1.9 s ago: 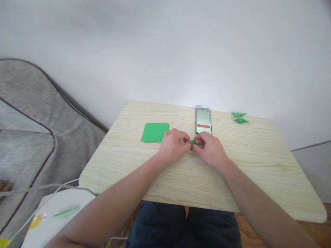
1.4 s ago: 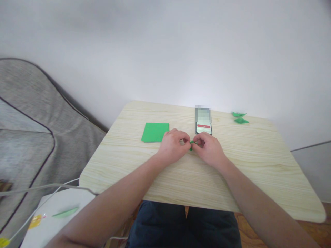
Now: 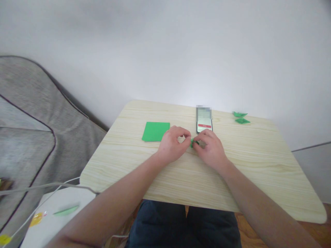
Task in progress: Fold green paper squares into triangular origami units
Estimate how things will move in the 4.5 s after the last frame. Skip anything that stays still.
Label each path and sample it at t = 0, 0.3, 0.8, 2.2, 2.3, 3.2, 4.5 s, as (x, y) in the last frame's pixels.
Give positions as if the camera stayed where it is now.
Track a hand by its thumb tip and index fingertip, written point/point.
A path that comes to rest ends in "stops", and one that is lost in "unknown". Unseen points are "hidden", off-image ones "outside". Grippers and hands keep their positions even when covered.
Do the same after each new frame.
folded green origami unit: (194, 143) (196, 138) (200, 133) (199, 135) (200, 136) (196, 136) (202, 136)
left hand: (188, 138)/(191, 138) (192, 138)/(194, 134) (201, 140)/(198, 130) (199, 141)/(198, 141) (199, 142)/(198, 142) (198, 139)/(195, 138) (200, 139)/(196, 136)
right hand: (195, 142)/(193, 143) (198, 137)/(198, 138) (200, 136)/(200, 136) (201, 136)/(202, 130) (199, 138)/(198, 133) stops

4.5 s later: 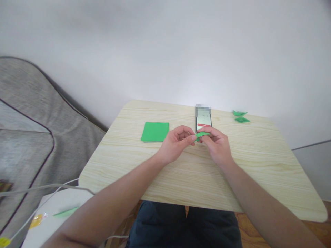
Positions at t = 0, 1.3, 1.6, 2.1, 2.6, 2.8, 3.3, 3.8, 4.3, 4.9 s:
left hand: (199, 138)/(195, 136) (199, 141)/(193, 137) (198, 140)/(192, 138) (197, 140)/(193, 137) (197, 141)/(194, 138) (198, 143)/(193, 142) (197, 145)/(195, 146) (197, 139)/(192, 142) (197, 137)/(193, 145) (195, 135)/(192, 142)
right hand: (200, 135)/(198, 132) (198, 137)/(199, 136) (198, 137)/(197, 133) (198, 135)/(197, 134) (197, 138)/(197, 136) (198, 138)/(197, 136) (198, 139)/(197, 135) (196, 140)/(196, 135) (196, 141)/(196, 132) (200, 135)/(197, 133)

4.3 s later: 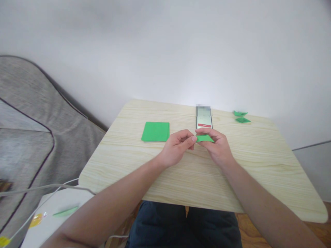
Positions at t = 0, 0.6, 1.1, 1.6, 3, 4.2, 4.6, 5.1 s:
folded green origami unit: (204, 138) (200, 136) (198, 136) (197, 137) (197, 137) (195, 136) stops
left hand: (198, 138)/(194, 146) (196, 135)/(193, 143) (195, 136)/(192, 142) (194, 136)/(193, 139) (194, 136)/(193, 138) (190, 132)/(188, 137) (193, 134)/(190, 140) (190, 131)/(187, 138)
right hand: (197, 142)/(197, 132) (201, 135)/(198, 133) (202, 133)/(198, 132) (199, 136)/(195, 133) (198, 137)/(196, 135) (199, 133)/(197, 137) (199, 134)/(197, 139) (200, 131)/(199, 140)

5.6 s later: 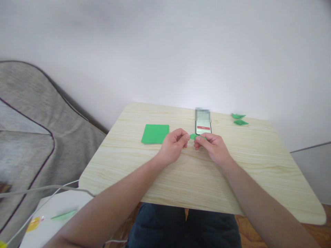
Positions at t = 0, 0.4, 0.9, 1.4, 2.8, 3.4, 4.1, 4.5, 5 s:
folded green origami unit: (193, 137) (193, 137) (195, 138) (195, 145) (195, 147) (192, 143) (193, 145) stops
left hand: (191, 135)/(188, 142) (191, 134)/(188, 142) (193, 140)/(190, 131) (190, 141)/(189, 143) (188, 146)/(188, 148) (186, 145)/(190, 137) (186, 146)/(190, 146) (185, 146)/(190, 147) (186, 146)/(192, 141)
right hand: (195, 138)/(195, 144) (196, 137)/(196, 145) (199, 133)/(199, 144) (197, 138)/(198, 140) (194, 149)/(193, 149) (198, 143)/(196, 144) stops

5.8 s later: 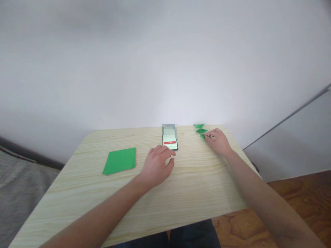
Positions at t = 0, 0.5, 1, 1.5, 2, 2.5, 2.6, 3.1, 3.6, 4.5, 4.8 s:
left hand: (172, 158)/(176, 157) (195, 133)/(199, 133) (195, 129)/(196, 131) (194, 129)/(198, 129) (189, 133)/(192, 127) (136, 166)/(137, 154) (133, 167)/(133, 156) (128, 171)/(128, 163) (128, 171)/(128, 163) (125, 169)/(129, 163) (124, 169)/(128, 162)
right hand: (206, 137)/(205, 136) (206, 137)/(204, 136) (203, 134)/(201, 133) (204, 134)/(201, 132) (207, 136)/(206, 130) (186, 158)/(185, 158) (169, 165)/(167, 164) (134, 170)/(135, 163) (135, 169)/(135, 165) stops

